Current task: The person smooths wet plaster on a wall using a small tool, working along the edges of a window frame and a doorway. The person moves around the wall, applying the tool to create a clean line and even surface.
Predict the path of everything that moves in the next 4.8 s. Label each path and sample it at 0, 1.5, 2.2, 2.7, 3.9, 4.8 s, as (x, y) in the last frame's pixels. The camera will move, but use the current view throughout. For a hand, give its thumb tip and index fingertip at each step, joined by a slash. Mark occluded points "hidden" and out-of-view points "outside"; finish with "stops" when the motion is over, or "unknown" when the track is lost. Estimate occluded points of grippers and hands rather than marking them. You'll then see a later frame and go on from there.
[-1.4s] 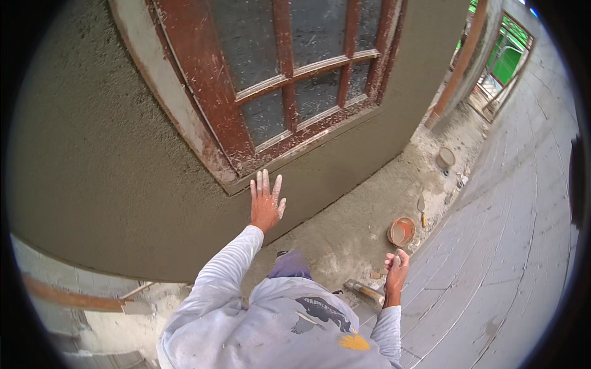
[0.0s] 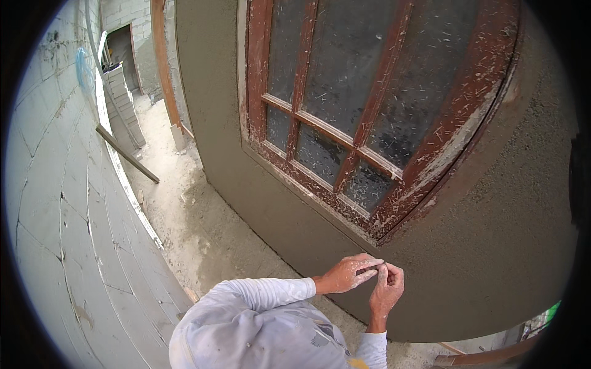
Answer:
right hand: (384, 267)/(384, 267) (374, 284)/(373, 281) (377, 303)/(377, 300) (383, 295)/(383, 292) (381, 302)/(380, 301) (373, 300)/(374, 298)

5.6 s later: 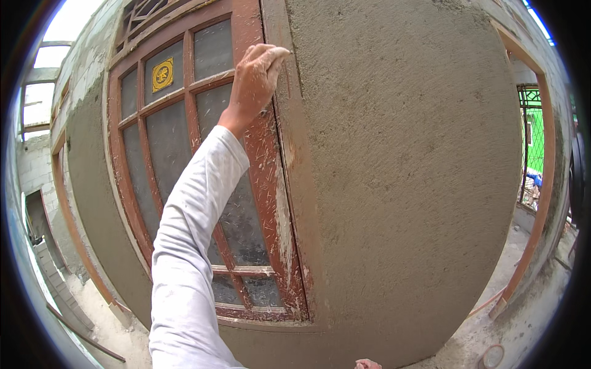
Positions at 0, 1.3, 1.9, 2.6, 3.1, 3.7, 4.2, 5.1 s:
small thin plaster-edging tool: (291, 53) (296, 73) (291, 48) hidden hidden hidden (285, 13) (286, 22)
left hand: (282, 57)/(287, 52) (286, 77)/(293, 69) (282, 52)/(285, 47) outside outside (271, 6)/(279, 6) (278, 14)/(282, 16) (273, 3)/(277, 5)

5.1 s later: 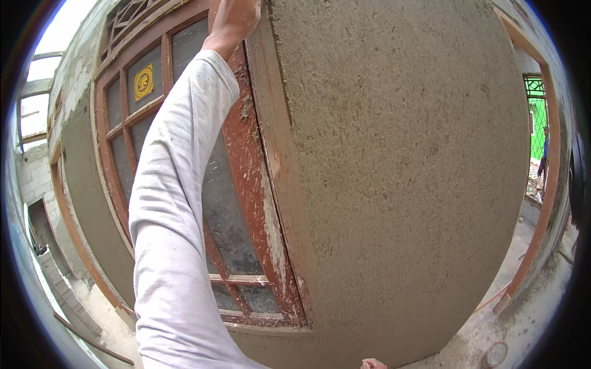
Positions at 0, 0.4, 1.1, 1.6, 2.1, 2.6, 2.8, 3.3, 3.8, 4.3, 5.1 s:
small thin plaster-edging tool: (269, 11) (270, 15) (274, 23) (273, 26) (278, 55) (283, 72) (283, 85) (289, 102) (289, 104) (295, 144) (295, 158)
left hand: outside (262, 16)/(266, 11) (264, 26)/(270, 19) (264, 29)/(271, 21) (267, 60)/(275, 51) (269, 78)/(278, 67) (272, 91)/(280, 80) (274, 111)/(284, 98) (277, 113)/(285, 101) (280, 152)/(291, 141) (283, 169)/(291, 157)
right hand: (364, 363)/(365, 360) (366, 362)/(367, 359) (366, 366)/(367, 364) (366, 367)/(368, 364) (365, 368)/(366, 366) (365, 368)/(366, 365) outside/(366, 366) outside outside stops

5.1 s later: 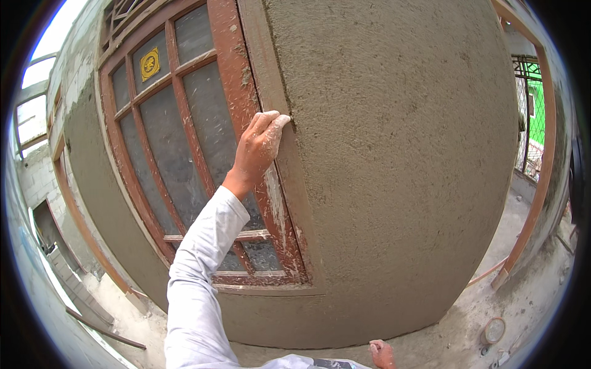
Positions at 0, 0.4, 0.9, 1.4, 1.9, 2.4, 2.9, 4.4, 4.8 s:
small thin plaster-edging tool: (291, 119) (302, 161) (304, 165) (305, 172) (309, 199) (315, 235) (341, 261) hidden hidden
left hand: (281, 129)/(288, 118) (289, 169)/(297, 159) (290, 174)/(299, 163) (293, 181)/(301, 171) (298, 210)/(305, 198) (304, 243)/(311, 234) (337, 268)/(338, 255) outside outside
right hand: (371, 345)/(372, 342) (370, 347)/(369, 345) (372, 351)/(372, 349) (375, 354)/(375, 352) (375, 355)/(373, 353) (373, 354)/(372, 353) (356, 283)/(357, 271) (376, 309)/(375, 305) (377, 311)/(376, 307)

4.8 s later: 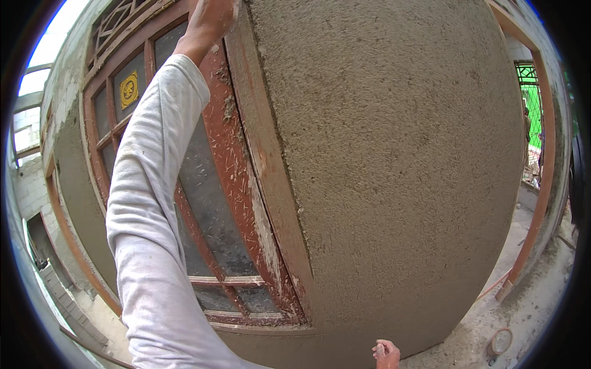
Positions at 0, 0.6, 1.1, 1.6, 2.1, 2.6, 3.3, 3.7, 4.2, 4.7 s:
small thin plaster-edging tool: hidden (248, 13) (248, 14) (253, 34) (250, 25) (261, 68) (261, 79) (273, 125) (274, 131) (290, 187)
left hand: (229, 0)/(231, 0) (232, 18)/(236, 19) (232, 18)/(236, 19) (246, 36)/(249, 31) (232, 35)/(236, 33) (253, 72)/(255, 65) (254, 85)/(257, 78) (265, 132)/(268, 124) (268, 140)/(270, 132) (279, 199)/(284, 187)
right hand: (379, 345)/(377, 341) (379, 348)/(377, 344) (380, 351)/(379, 346) (382, 355)/(379, 351) (376, 358)/(374, 353) (382, 356)/(380, 354) (383, 363)/(381, 361) (380, 365)/(378, 364) stops

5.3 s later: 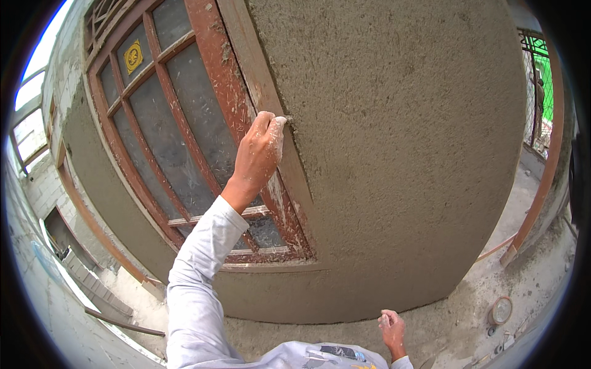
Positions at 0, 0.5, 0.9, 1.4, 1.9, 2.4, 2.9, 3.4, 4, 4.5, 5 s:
small thin plaster-edging tool: (288, 119) (287, 125) (299, 166) (297, 157) (298, 163) (301, 170) (305, 182) (308, 198) (311, 207) (315, 252) (345, 305)
left hand: (279, 129)/(282, 120) (281, 137)/(283, 127) (292, 175)/(295, 166) (291, 167)/(292, 158) (293, 172)/(294, 164) (295, 178)/(297, 170) (300, 192)/(300, 184) (303, 206)/(304, 198) (307, 214)/(308, 207) (312, 259)/(313, 254) (338, 308)/(339, 304)
right hand: (384, 315)/(382, 313) (387, 317)/(385, 314) (387, 321)/(386, 318) (387, 322)/(385, 320) (388, 324)/(387, 322) (388, 325)/(387, 323) (388, 326)/(386, 325) (387, 326)/(386, 324) (387, 328)/(386, 326) (383, 331)/(382, 329) (344, 308)/(347, 299)

